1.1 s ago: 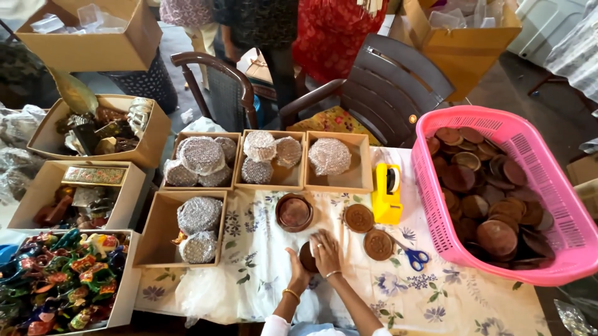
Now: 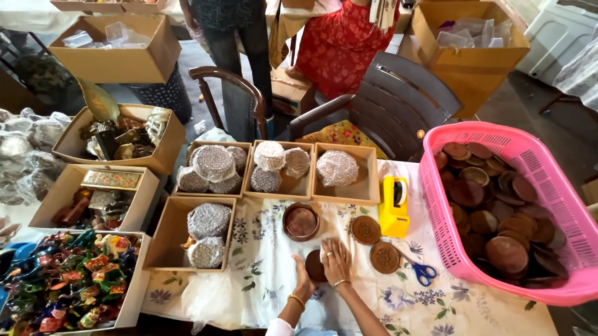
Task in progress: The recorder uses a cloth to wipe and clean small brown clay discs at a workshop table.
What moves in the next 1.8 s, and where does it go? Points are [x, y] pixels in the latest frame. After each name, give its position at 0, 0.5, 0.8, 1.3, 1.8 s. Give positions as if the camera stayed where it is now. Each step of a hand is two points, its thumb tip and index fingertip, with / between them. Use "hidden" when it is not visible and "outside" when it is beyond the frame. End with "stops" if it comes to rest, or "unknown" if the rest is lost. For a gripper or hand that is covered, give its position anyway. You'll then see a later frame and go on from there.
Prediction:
small white wiping cloth: [324, 254] [325, 244] [325, 239] [324, 248] [331, 241]
left hand: [292, 254]/[319, 252] [303, 253]/[319, 251] [332, 270]/[330, 261] [330, 271]/[329, 269] [337, 265]/[333, 262]
right hand: [322, 256]/[322, 243] [319, 253]/[315, 241] [327, 244]/[321, 240] [324, 245]/[320, 247] [325, 254]/[325, 243]

